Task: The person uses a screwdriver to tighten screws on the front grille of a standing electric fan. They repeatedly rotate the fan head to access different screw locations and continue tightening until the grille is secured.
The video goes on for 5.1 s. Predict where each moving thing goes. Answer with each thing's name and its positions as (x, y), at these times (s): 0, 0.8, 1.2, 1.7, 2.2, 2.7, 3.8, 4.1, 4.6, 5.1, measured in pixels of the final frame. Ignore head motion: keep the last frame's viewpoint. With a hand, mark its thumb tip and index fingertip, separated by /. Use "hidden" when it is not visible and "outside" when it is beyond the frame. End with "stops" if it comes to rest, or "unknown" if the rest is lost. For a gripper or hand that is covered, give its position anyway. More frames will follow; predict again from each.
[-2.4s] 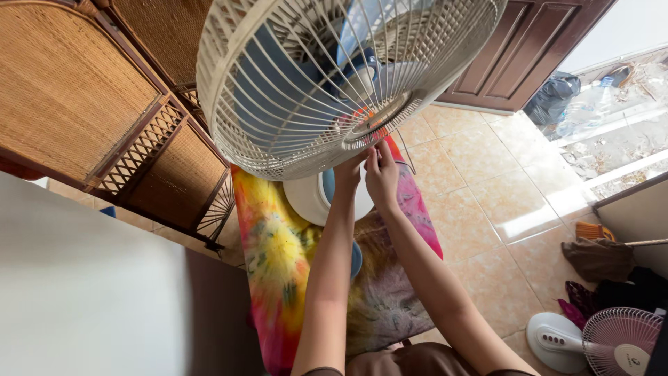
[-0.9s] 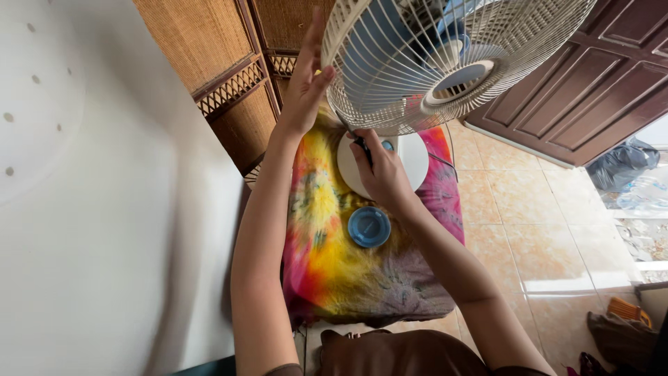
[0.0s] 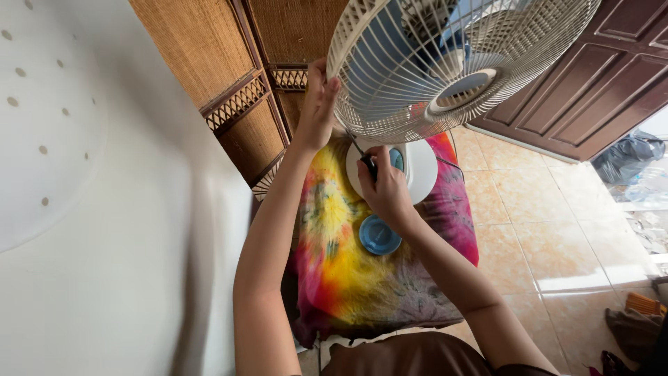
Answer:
white fan with blue blades: (433, 67) (429, 80) (428, 83) (427, 81) (431, 82) (429, 86) (423, 83) (428, 87) (430, 89) (427, 96)
black-handled screwdriver: (365, 159) (360, 153) (352, 153) (352, 147) (353, 146) (398, 183) (512, 110) (514, 109) (509, 110) (507, 117)
left hand: (339, 84)/(344, 64) (337, 102)/(335, 79) (330, 101)/(335, 80) (330, 103)/(333, 79) (332, 100)/(335, 78) (336, 94)/(340, 68) (452, 139)/(444, 121) (450, 142)/(440, 118) (444, 148)/(426, 117) (447, 152)/(434, 127)
right hand: (360, 165)/(369, 155) (356, 160)/(368, 159) (348, 162)/(357, 151) (347, 165)/(355, 149) (333, 166)/(349, 149) (396, 181)/(401, 173) (509, 111)/(518, 108) (508, 110)/(516, 110) (506, 110)/(515, 106) (503, 117)/(512, 115)

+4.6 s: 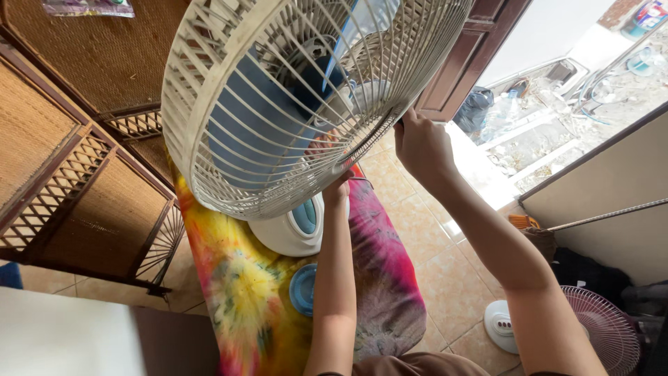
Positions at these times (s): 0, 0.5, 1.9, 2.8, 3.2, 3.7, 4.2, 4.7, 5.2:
white fan with blue blades: (311, 110) (311, 116) (300, 112) (294, 123) (300, 146) (292, 148) (297, 151) (300, 156) (293, 162)
black-handled screwdriver: (400, 121) (401, 130) (405, 154) (344, 242) (265, 256) (233, 256) (246, 252) (241, 258) (242, 256)
left hand: (351, 174)/(320, 143) (356, 173)/(331, 148) (344, 178)/(320, 144) (244, 236)/(188, 197) (113, 211)/(106, 149) (199, 215)/(156, 140) (216, 236)/(162, 146) (224, 238)/(171, 154) (218, 246)/(173, 168)
right hand: (398, 123)/(405, 116) (397, 131)/(405, 126) (396, 153)/(401, 141) (341, 251)/(334, 227) (270, 265)/(257, 246) (231, 262)/(237, 251) (255, 249)/(250, 270) (244, 262)/(249, 276) (245, 262)/(256, 265)

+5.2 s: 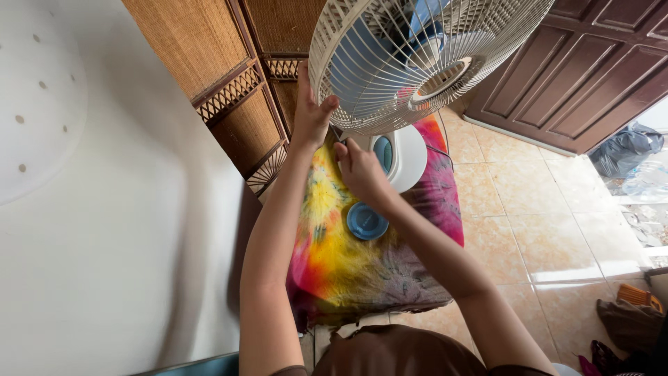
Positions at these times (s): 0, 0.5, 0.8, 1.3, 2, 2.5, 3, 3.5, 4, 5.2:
white fan with blue blades: (409, 63) (412, 60) (417, 61) (412, 66) (412, 61) (394, 67) (381, 77) (378, 91) (392, 84) (405, 80)
black-handled screwdriver: (338, 141) (343, 151) (384, 169) (401, 143) (404, 134) (401, 129) (399, 138) (400, 134) (396, 141) (390, 146)
left hand: (335, 107)/(323, 57) (336, 97)/(324, 49) (344, 116)/(321, 52) (374, 137)/(349, 92) (369, 133)/(360, 105) (355, 141)/(337, 108) (354, 154)/(335, 120) (355, 147)/(340, 116) (367, 141)/(344, 105) (369, 141)/(344, 106)
right hand: (339, 144)/(343, 154) (343, 159)/(347, 166) (377, 168)/(382, 172) (393, 145)/(405, 147) (396, 135)/(408, 136) (396, 136)/(410, 135) (394, 142)/(408, 138) (396, 139)/(410, 134) (391, 143)/(405, 141) (384, 147)/(394, 150)

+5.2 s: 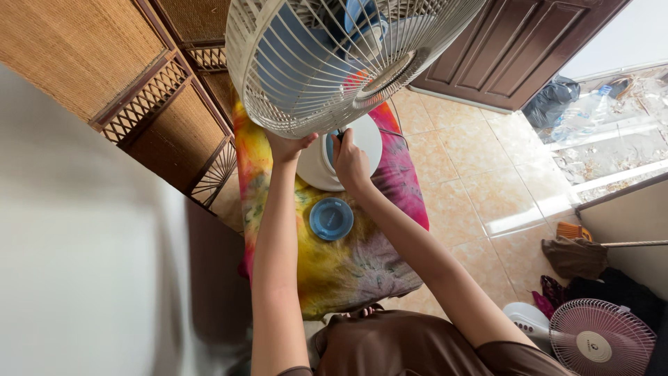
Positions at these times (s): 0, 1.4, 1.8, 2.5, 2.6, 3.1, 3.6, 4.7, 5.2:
white fan with blue blades: (342, 65) (340, 50) (338, 44) (338, 42) (340, 44) (344, 40) (348, 32) (355, 21) (360, 26)
black-handled screwdriver: (340, 136) (339, 135) (356, 147) (388, 138) (395, 140) (389, 126) (382, 111) (370, 103) (382, 117)
left hand: (316, 136)/(283, 101) (301, 148)/(265, 91) (309, 152)/(257, 118) (338, 136)/(280, 118) (339, 135)/(283, 123) (348, 128)/(298, 105) (343, 118)/(322, 94) (335, 117)/(318, 93) (331, 117)/(321, 94)
right hand: (334, 138)/(345, 139) (337, 143)/(339, 133) (354, 152)/(356, 143) (381, 144)/(390, 137) (388, 145)/(396, 138) (385, 132)/(394, 127) (378, 118)/(391, 109) (367, 109)/(377, 98) (380, 124)/(387, 121)

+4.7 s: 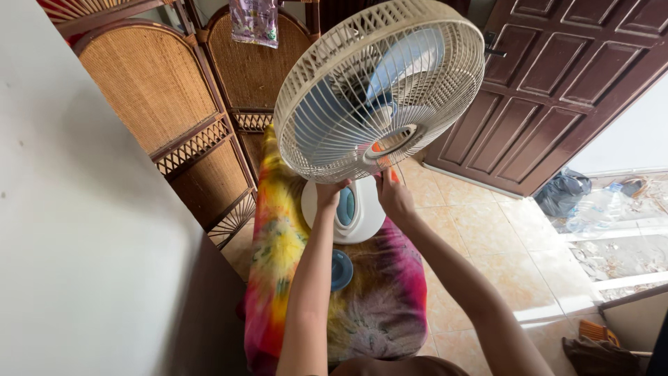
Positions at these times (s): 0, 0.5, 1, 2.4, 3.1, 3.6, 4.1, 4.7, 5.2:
black-handled screwdriver: (381, 172) (390, 185) (439, 179) (436, 148) (440, 156) (446, 160) (440, 153) (441, 157) (447, 161)
left hand: (349, 180)/(338, 159) (346, 179)/(341, 160) (368, 190)/(366, 188) (433, 148)/(413, 143) stops
right hand: (377, 177)/(387, 169) (387, 190)/(394, 188) (434, 179)/(441, 180) (435, 149)/(443, 152) (435, 157)/(440, 156) (442, 162)/(448, 157) (440, 151)/(445, 152) (437, 155)/(443, 151) (444, 166)/(448, 156)

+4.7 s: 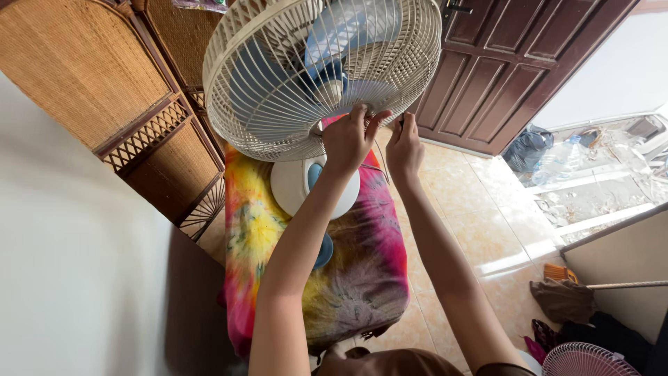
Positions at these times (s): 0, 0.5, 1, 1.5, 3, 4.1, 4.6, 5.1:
black-handled screwdriver: (402, 123) (409, 127) (422, 112) (425, 101) (455, 96) (435, 67) (454, 84) (447, 105)
right hand: (398, 121)/(404, 117) (406, 133)/(409, 122) (422, 113)/(425, 102) (424, 105)/(424, 99) (450, 95)/(452, 73) (433, 73)/(436, 69) (446, 86)/(445, 69) (443, 103)/(446, 84)

